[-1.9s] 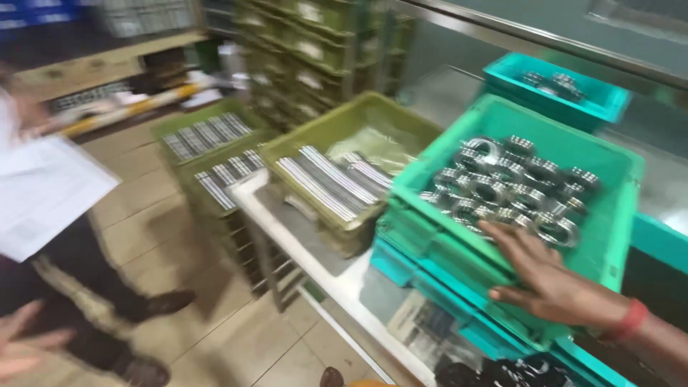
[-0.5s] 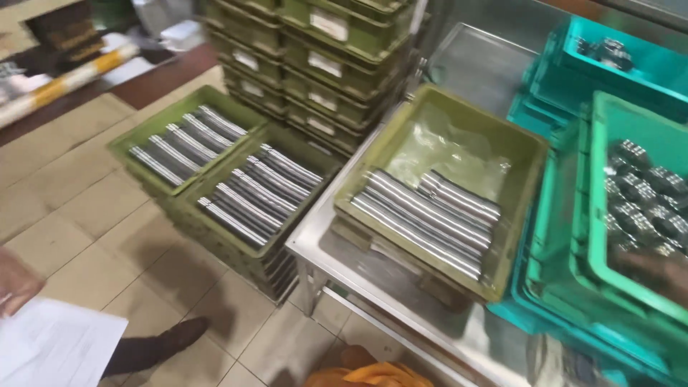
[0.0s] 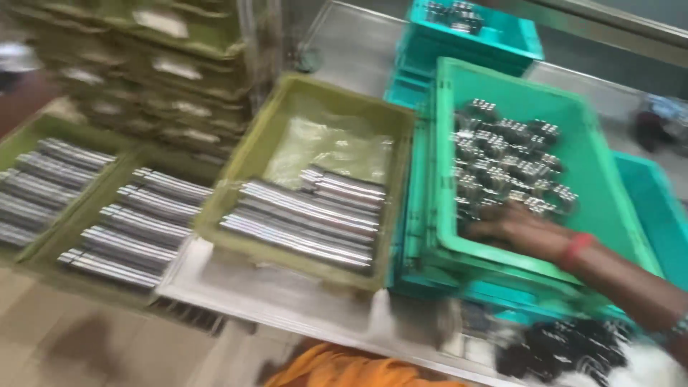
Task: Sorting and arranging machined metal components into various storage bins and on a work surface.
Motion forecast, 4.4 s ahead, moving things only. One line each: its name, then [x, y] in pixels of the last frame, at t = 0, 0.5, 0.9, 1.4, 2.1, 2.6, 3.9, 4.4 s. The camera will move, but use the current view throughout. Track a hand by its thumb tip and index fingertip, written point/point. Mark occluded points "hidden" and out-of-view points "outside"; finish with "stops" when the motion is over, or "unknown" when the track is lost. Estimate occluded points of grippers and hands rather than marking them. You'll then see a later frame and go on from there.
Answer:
bunch of steel rings: [489, 215] [550, 133] [324, 121] [295, 176] [277, 166] [291, 169] stops
bunch of steel rings: hidden hidden hidden hidden hidden [495, 189] [259, 138] [264, 153]
right hand: [490, 243]/[466, 232] [585, 116]/[554, 130] [320, 116]/[322, 105] [282, 151]/[268, 146] [278, 149]/[258, 139] [487, 205]/[486, 184] [257, 143]/[263, 137] [258, 156]/[259, 143]

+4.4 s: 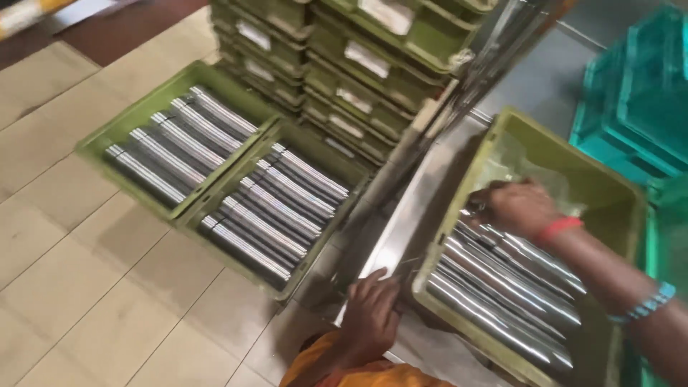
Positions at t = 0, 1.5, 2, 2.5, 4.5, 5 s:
bunch of steel rings: [475, 212] [459, 215] stops
bunch of steel rings: hidden outside outside outside [541, 237] [541, 237]
left hand: [393, 312]/[396, 287] [377, 296]/[379, 277] [394, 291]/[392, 273] [389, 301]/[384, 278] unknown
right hand: [474, 218]/[472, 199] outside unknown

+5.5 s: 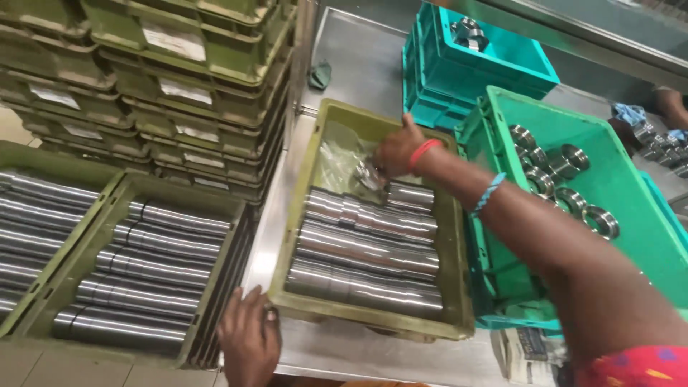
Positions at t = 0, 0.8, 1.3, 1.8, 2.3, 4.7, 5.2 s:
bunch of steel rings: [372, 174] [356, 186] [380, 188] stops
bunch of steel rings: hidden hidden hidden [531, 150] [577, 131] [349, 183] [349, 183]
bunch of steel rings: hidden hidden hidden hidden hidden [586, 192] [550, 171]
left hand: [269, 314]/[264, 295] [270, 308]/[264, 296] [286, 300]/[281, 291] [279, 314]/[262, 295] [279, 310]/[264, 290] unknown
right hand: [384, 179]/[384, 169] [366, 187]/[357, 183] [574, 147]/[573, 125] [533, 162]/[531, 133] [590, 119]/[572, 124] [580, 207]/[570, 174] [556, 180]/[551, 175]

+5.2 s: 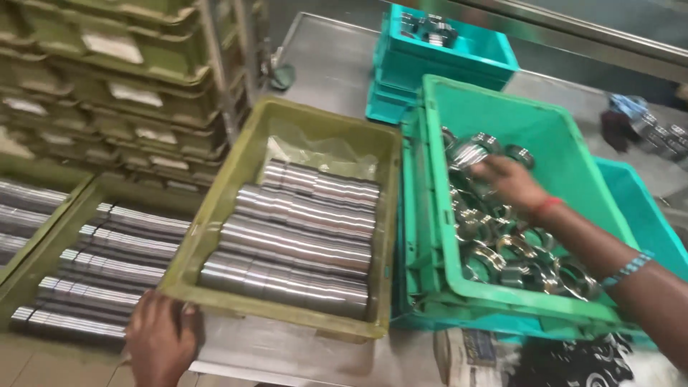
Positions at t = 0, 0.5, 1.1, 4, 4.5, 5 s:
bunch of steel rings: [469, 157] [359, 98] [248, 168] [261, 172] stops
bunch of steel rings: hidden hidden hidden [519, 242] [520, 208] [320, 146]
right hand: [478, 167]/[480, 163] [367, 110]/[371, 104] [246, 167]/[251, 170] [543, 296]/[515, 253] [542, 212]/[540, 202] [335, 151]/[336, 141]

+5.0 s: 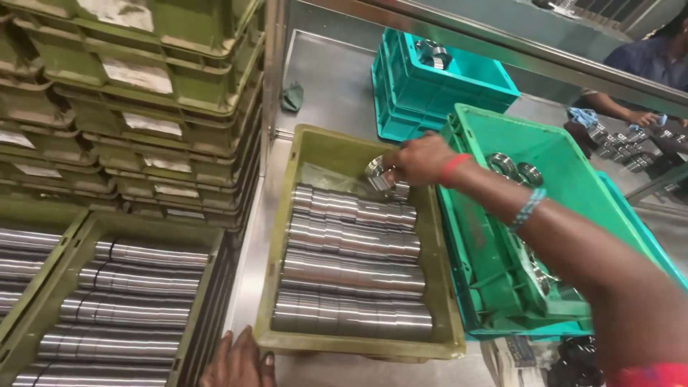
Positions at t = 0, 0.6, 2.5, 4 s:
bunch of steel rings: [380, 173] [373, 183] [388, 185] [388, 185]
bunch of steel rings: hidden hidden [577, 258] [351, 177]
left hand: [262, 358]/[250, 334] [273, 371]/[260, 331] unknown
right hand: [394, 177]/[389, 167] [371, 186]/[358, 171] [579, 288]/[556, 265] [360, 181]/[343, 172]

